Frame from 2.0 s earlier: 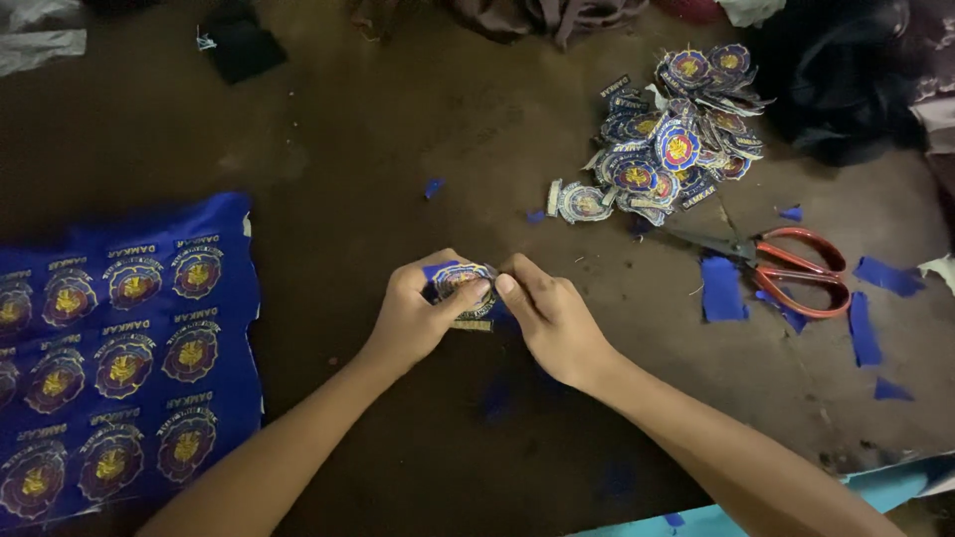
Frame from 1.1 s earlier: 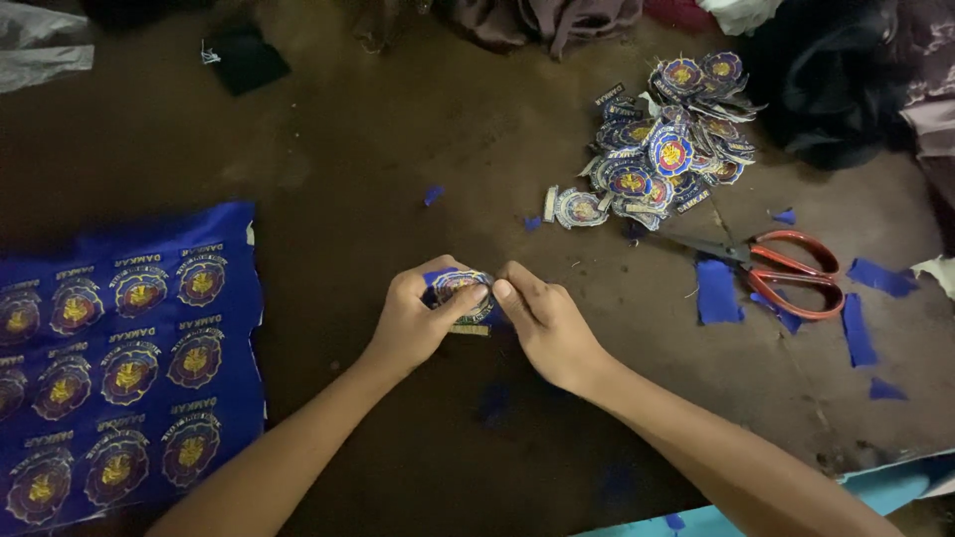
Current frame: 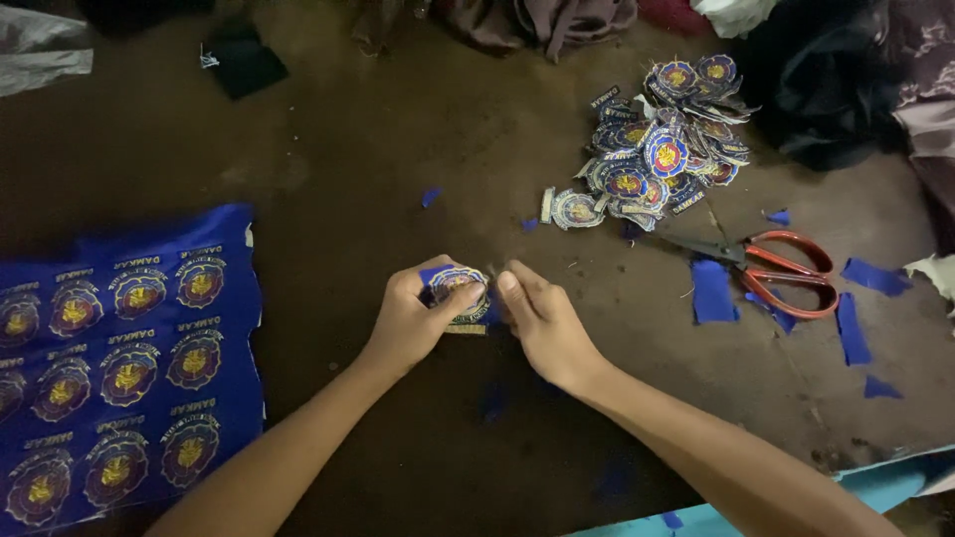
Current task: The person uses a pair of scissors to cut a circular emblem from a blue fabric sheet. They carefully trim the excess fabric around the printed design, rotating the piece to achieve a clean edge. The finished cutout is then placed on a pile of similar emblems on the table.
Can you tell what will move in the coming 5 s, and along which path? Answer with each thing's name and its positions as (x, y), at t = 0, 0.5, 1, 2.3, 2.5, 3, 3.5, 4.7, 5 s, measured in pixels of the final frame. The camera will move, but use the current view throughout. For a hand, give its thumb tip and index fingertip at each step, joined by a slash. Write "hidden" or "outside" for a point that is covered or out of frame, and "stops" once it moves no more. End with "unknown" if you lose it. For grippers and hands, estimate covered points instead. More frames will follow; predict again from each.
blue embroidered emblem patch: (460, 295) (447, 280) (481, 255) (483, 257) (484, 259) (485, 261) (492, 272) (493, 272) (486, 255)
small metal thread snips: (495, 277) (522, 269) (539, 271) (523, 330) (522, 330) hidden hidden hidden (490, 290)
left hand: (490, 293)/(480, 293) (466, 271)/(458, 271) (479, 283)/(464, 249) (462, 266)/(453, 273) (463, 270)/(454, 277) (463, 270)/(454, 277) (470, 279)/(462, 282) (470, 282)/(466, 280) (471, 266)/(462, 282)
right hand: (506, 272)/(505, 286) (504, 275)/(511, 280) (491, 271)/(503, 287) (484, 290)/(488, 329) (485, 290)/(490, 331) (485, 291)/(495, 334) (483, 298)/(493, 334) (480, 298)/(494, 335) (488, 285)/(505, 331)

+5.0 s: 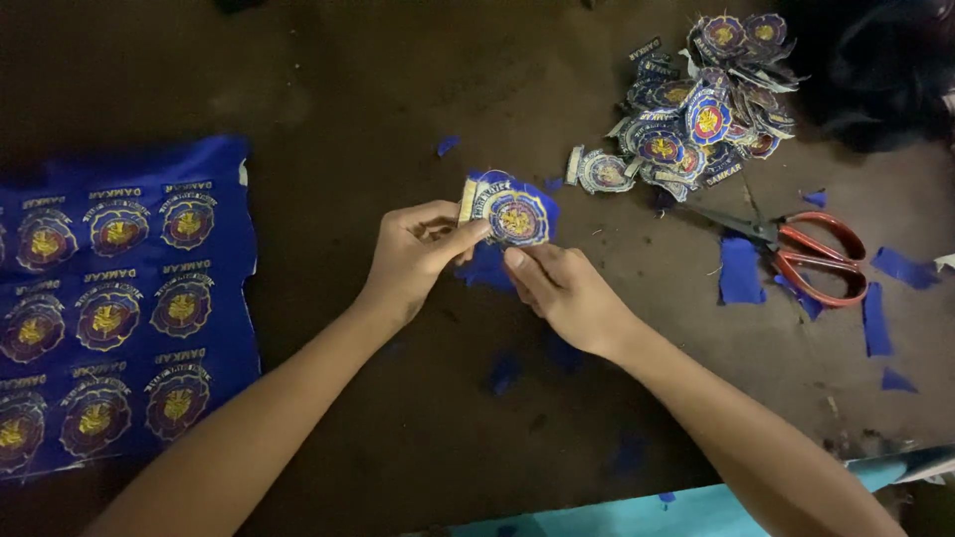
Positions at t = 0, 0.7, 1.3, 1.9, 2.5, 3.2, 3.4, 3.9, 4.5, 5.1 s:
left hand: (494, 222)/(481, 240) (484, 221)/(468, 231) (488, 226)/(466, 231) (488, 225)/(465, 231) (487, 224)/(461, 235) (496, 223)/(463, 243) (494, 224)/(462, 242) (492, 223)/(466, 235) stops

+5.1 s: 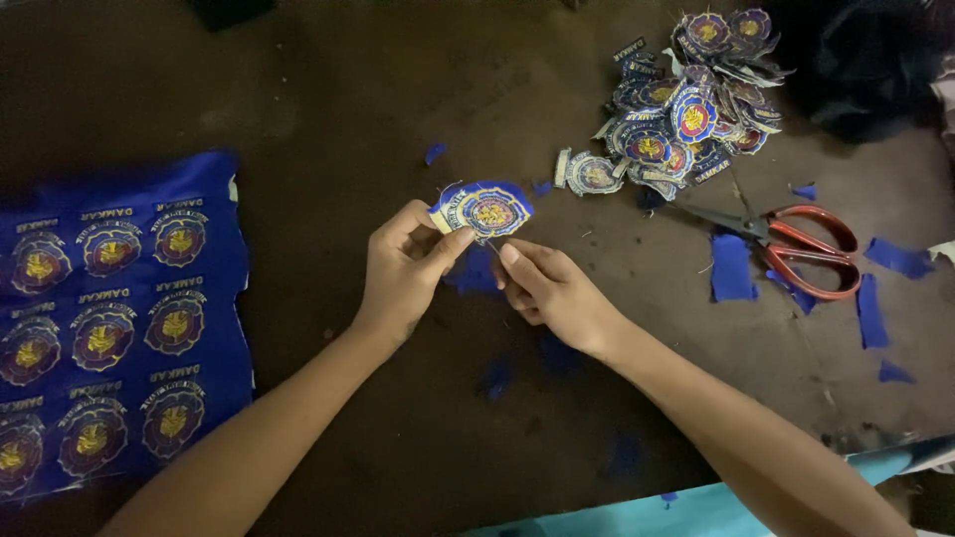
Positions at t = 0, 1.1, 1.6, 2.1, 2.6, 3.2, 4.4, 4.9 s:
blue embroidered emblem patch: (485, 210) (481, 211) (462, 196) (480, 206) (513, 246) hidden hidden hidden
small metal thread snips: (495, 251) (493, 252) (501, 242) (492, 250) (546, 188) hidden (936, 187) hidden
left hand: (475, 232)/(453, 242) (472, 231)/(450, 241) (457, 216)/(443, 219) (472, 229)/(455, 234) (481, 220)/(487, 233) unknown
right hand: (508, 247)/(502, 289) (505, 245)/(499, 290) (511, 239)/(505, 286) (505, 245)/(497, 287) (530, 191)/(532, 195) unknown

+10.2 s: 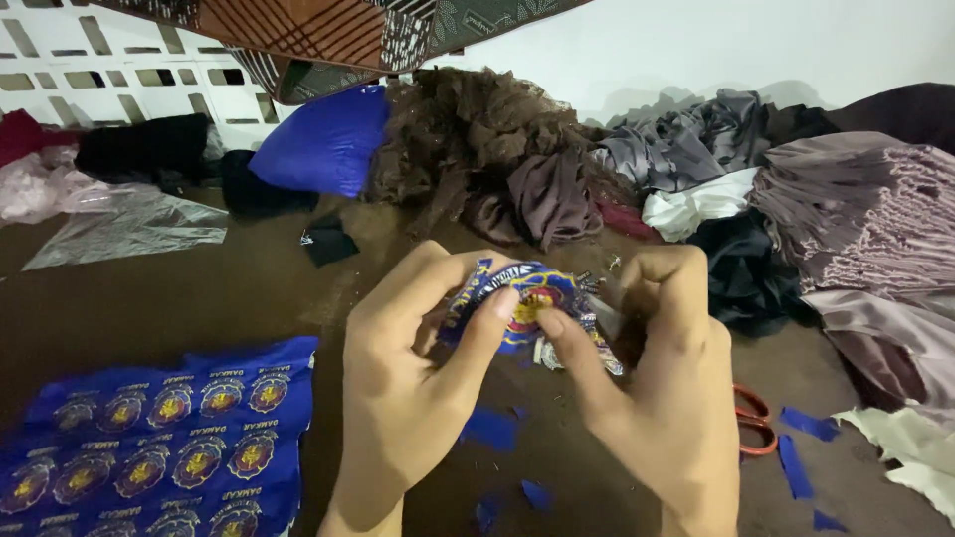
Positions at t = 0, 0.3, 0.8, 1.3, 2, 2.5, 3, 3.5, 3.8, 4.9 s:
blue embroidered emblem patch: (515, 306) (506, 312) (506, 338) (504, 348) (503, 349) (499, 344) (506, 353) (507, 361) (505, 352) (481, 390)
small metal thread snips: (618, 325) (589, 324) (580, 324) (575, 325) (571, 322) (570, 323) (574, 331) (568, 329) (571, 326) (556, 333)
left hand: (506, 288)/(512, 274) (507, 290)/(522, 287) (523, 312)/(534, 320) (527, 320)/(533, 330) (518, 316)/(530, 329) (513, 314)/(521, 311) (527, 313)/(530, 316) (520, 309)/(522, 310) (522, 307)/(526, 313) (502, 327)/(487, 359)
right hand: (552, 312)/(631, 304) (562, 326)/(579, 325) (560, 326)/(584, 357) (565, 330)/(580, 361) (561, 327)/(594, 371) (550, 332)/(566, 353) (558, 341)/(578, 358) (563, 334)/(599, 378) (554, 338)/(579, 354) (601, 305)/(574, 314)

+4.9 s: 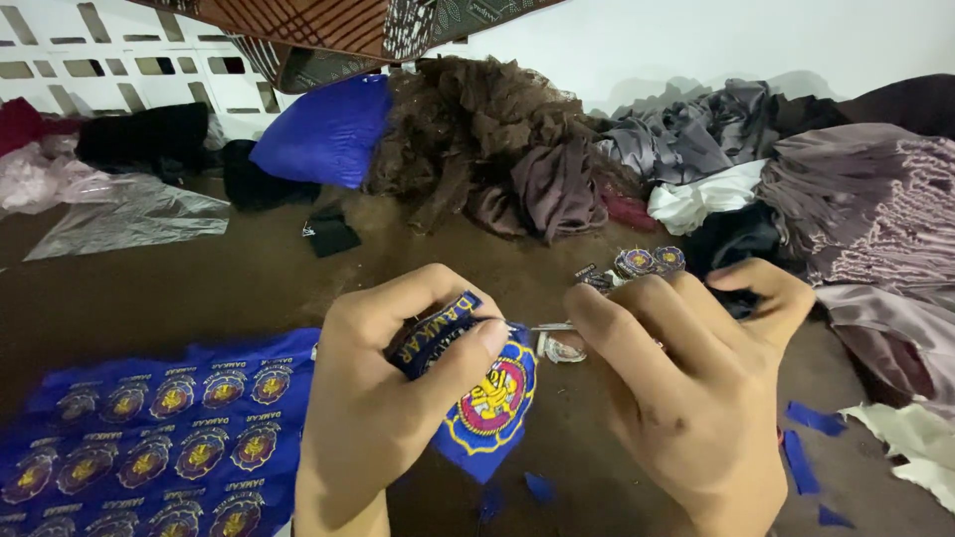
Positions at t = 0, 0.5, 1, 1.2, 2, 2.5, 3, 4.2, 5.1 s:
blue embroidered emblem patch: (480, 388) (481, 398) (482, 395) (484, 395) (479, 394) (480, 399) (483, 406) (527, 319) (508, 300)
small metal thread snips: (558, 328) (549, 345) (544, 344) (543, 343) (558, 342) (544, 347) (543, 348) (686, 339) (572, 313)
left hand: (503, 323)/(486, 355) (502, 331)/(489, 362) (503, 330)/(490, 361) (506, 333)/(496, 357) (499, 330)/(497, 349) (501, 334)/(498, 357) (500, 341)/(499, 364) (559, 349)/(562, 315) (528, 310)/(514, 329)
right hand: (605, 300)/(577, 309) (609, 304)/(563, 334) (607, 310)/(561, 324) (550, 333)/(561, 316) (581, 323)/(576, 322) (586, 318)/(562, 324) (582, 321)/(560, 325) (585, 320)/(606, 328) (577, 323)/(559, 337)

